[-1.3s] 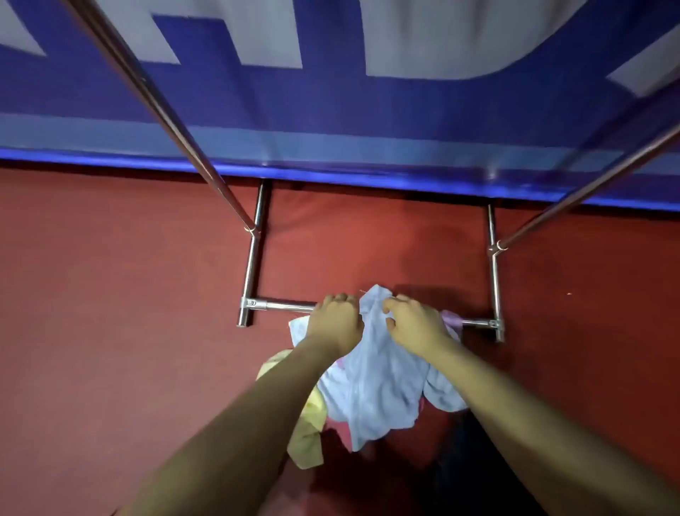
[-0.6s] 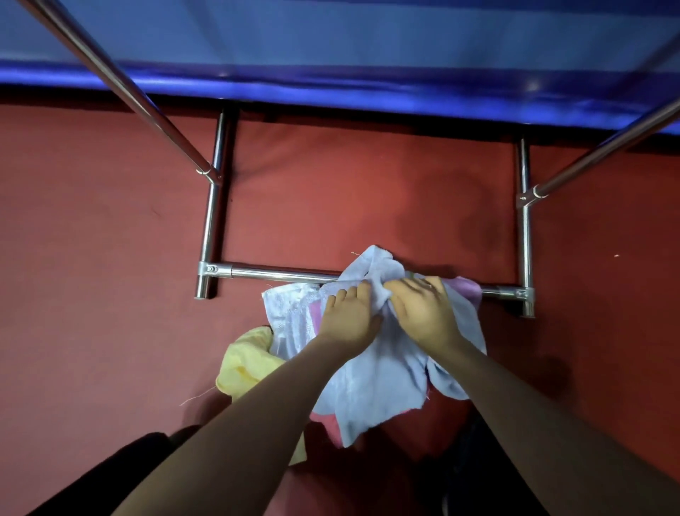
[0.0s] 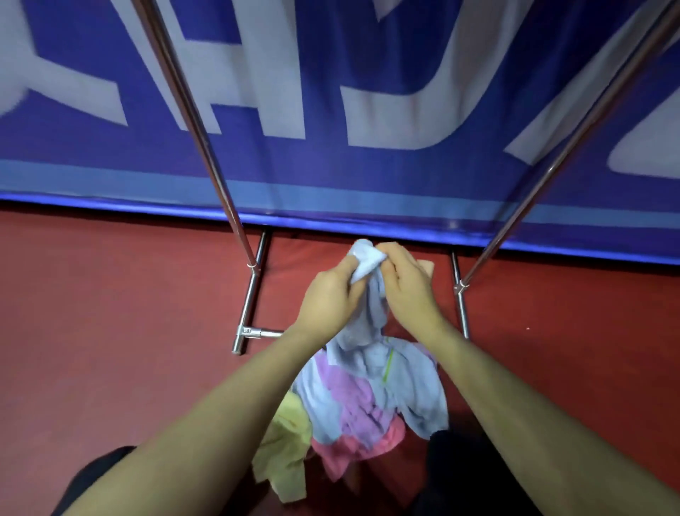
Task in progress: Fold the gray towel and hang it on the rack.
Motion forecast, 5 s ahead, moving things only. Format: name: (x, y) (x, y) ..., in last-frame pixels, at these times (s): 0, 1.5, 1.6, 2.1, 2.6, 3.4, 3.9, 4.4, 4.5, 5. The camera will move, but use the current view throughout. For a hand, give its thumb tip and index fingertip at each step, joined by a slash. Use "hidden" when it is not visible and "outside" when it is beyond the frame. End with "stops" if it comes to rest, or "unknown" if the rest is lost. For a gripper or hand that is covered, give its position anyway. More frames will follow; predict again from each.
right hand: (384, 259)/(368, 258) (517, 112)/(527, 178) (587, 77)/(577, 111) outside unknown

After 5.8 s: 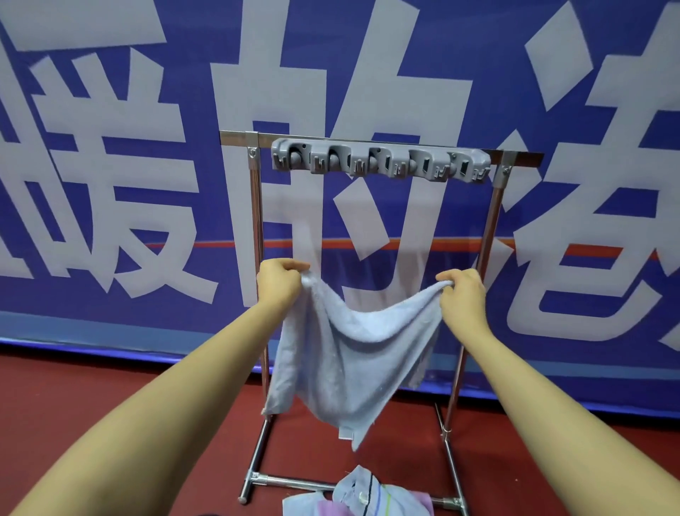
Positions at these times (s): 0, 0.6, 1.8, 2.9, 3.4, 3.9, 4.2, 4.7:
light gray-blue towel: (354, 360) (363, 355) (345, 345) (362, 330) (358, 308) (354, 300) (355, 305) (356, 318)
left hand: (282, 280)/(306, 266) (377, 276)/(373, 267) (294, 233)/(304, 228) (265, 253)/(271, 239) (257, 237)/(256, 236) (251, 218)/(257, 217) (253, 225)/(259, 223) (253, 237)/(266, 237)
right hand: (456, 288)/(442, 280) (396, 251)/(399, 247) (417, 237)/(415, 246) (464, 248)/(456, 243) (463, 240)/(460, 240) (465, 231)/(461, 224) (471, 226)/(464, 221) (472, 247)/(458, 243)

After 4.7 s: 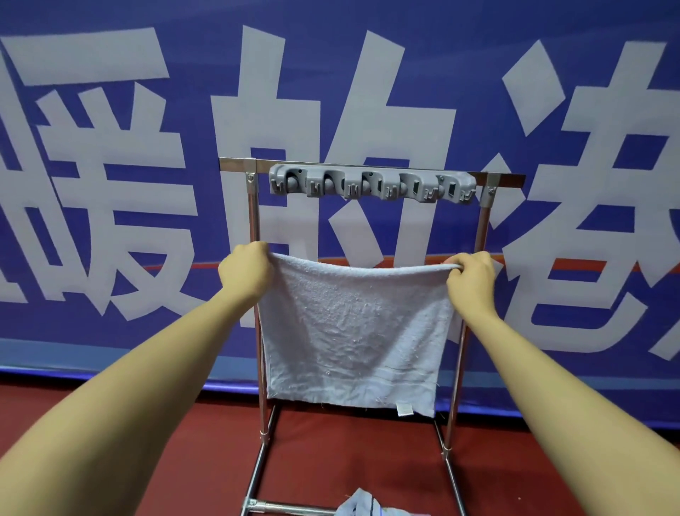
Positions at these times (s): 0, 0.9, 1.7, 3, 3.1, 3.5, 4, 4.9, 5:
light gray-blue towel: (354, 335) (370, 356) (364, 358) (365, 339) (366, 344) (361, 339) (374, 373) (349, 359) (358, 370)
left hand: (253, 259)/(265, 259) (377, 274)/(381, 252) (361, 288)/(370, 280) (318, 263)/(326, 261) (323, 267)/(326, 264) (340, 272)/(331, 272) (368, 287)/(375, 268) (360, 280)/(361, 273) (356, 281)/(359, 272)
right hand: (462, 264)/(448, 261) (381, 278)/(387, 279) (383, 270)/(391, 272) (415, 272)/(394, 259) (400, 268)/(392, 258) (372, 274)/(373, 276) (369, 271)/(370, 273) (385, 290)/(379, 289) (385, 293)/(381, 294)

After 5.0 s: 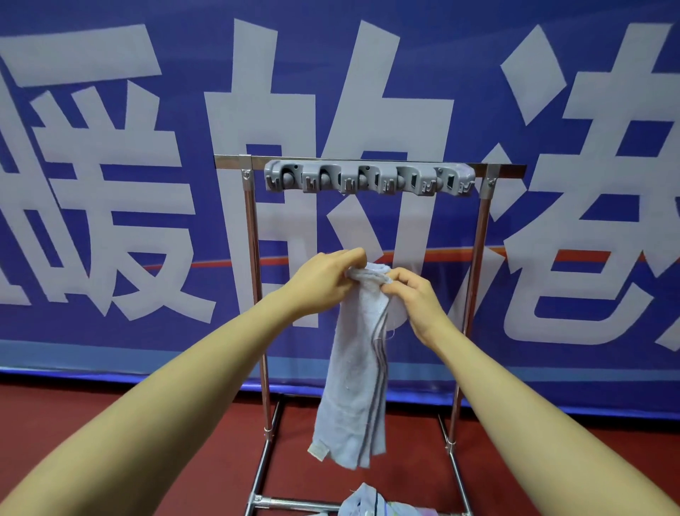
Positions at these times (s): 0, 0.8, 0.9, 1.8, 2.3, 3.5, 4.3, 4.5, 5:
light gray-blue towel: (356, 367) (374, 339) (367, 339) (331, 287) (300, 292) (260, 192) (264, 208) (265, 208) (265, 218)
left hand: (353, 277)/(355, 269) (360, 271)/(344, 265) (358, 272)/(342, 256) (328, 265)/(325, 258) (292, 269)/(303, 257) (243, 162)/(243, 149) (259, 193)/(255, 174) (252, 194)/(248, 177) (253, 191)/(262, 160)
right hand: (382, 289)/(378, 290) (385, 256)/(374, 250) (383, 248)/(372, 245) (404, 280)/(398, 245) (314, 275)/(329, 258) (305, 176)/(298, 154) (291, 185)/(284, 170) (296, 204)/(288, 173) (281, 197)/(274, 162)

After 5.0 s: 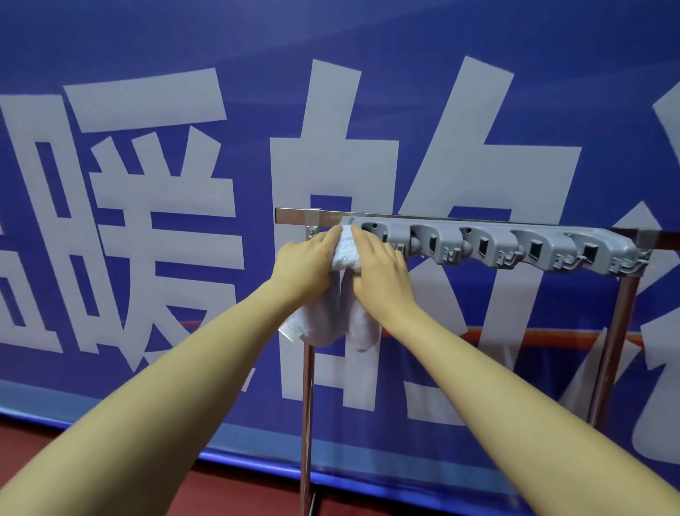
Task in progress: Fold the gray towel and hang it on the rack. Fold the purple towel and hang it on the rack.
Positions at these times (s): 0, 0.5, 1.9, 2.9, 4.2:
light gray-blue towel: (338, 293) (339, 293) hidden hidden (352, 307)
left hand: (324, 258)/(339, 218) (333, 276)/(336, 237) outside outside (426, 449)/(437, 465)
right hand: (361, 268)/(355, 222) (362, 278)/(358, 229) outside outside (543, 459)/(548, 482)

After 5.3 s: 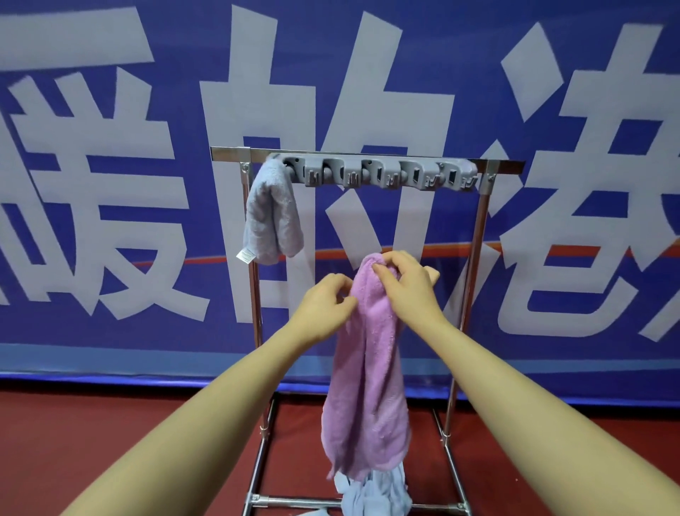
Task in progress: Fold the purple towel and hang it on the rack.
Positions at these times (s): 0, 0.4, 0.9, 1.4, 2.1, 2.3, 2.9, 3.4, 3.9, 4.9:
purple towel: (367, 372) (365, 344) (365, 374) (357, 345) (339, 375) (348, 366) (348, 337) (376, 336) (360, 358) (361, 332)
left hand: (351, 298)/(355, 295) (336, 264)/(332, 279) (387, 291)/(382, 280) (364, 258)/(356, 273) (348, 269)/(358, 259) (334, 284)/(342, 267) (322, 301)/(328, 288) (354, 275)/(348, 265) (296, 270)/(322, 258) (262, 237)/(281, 220)
right hand: (379, 259)/(373, 261) (415, 275)/(403, 262) (364, 264)/(372, 277) (378, 280)/(387, 309) (347, 284)/(349, 288) (362, 263)/(359, 268) (380, 250)/(368, 252) (387, 250)/(374, 245) (431, 264)/(421, 252) (472, 247)/(462, 241)

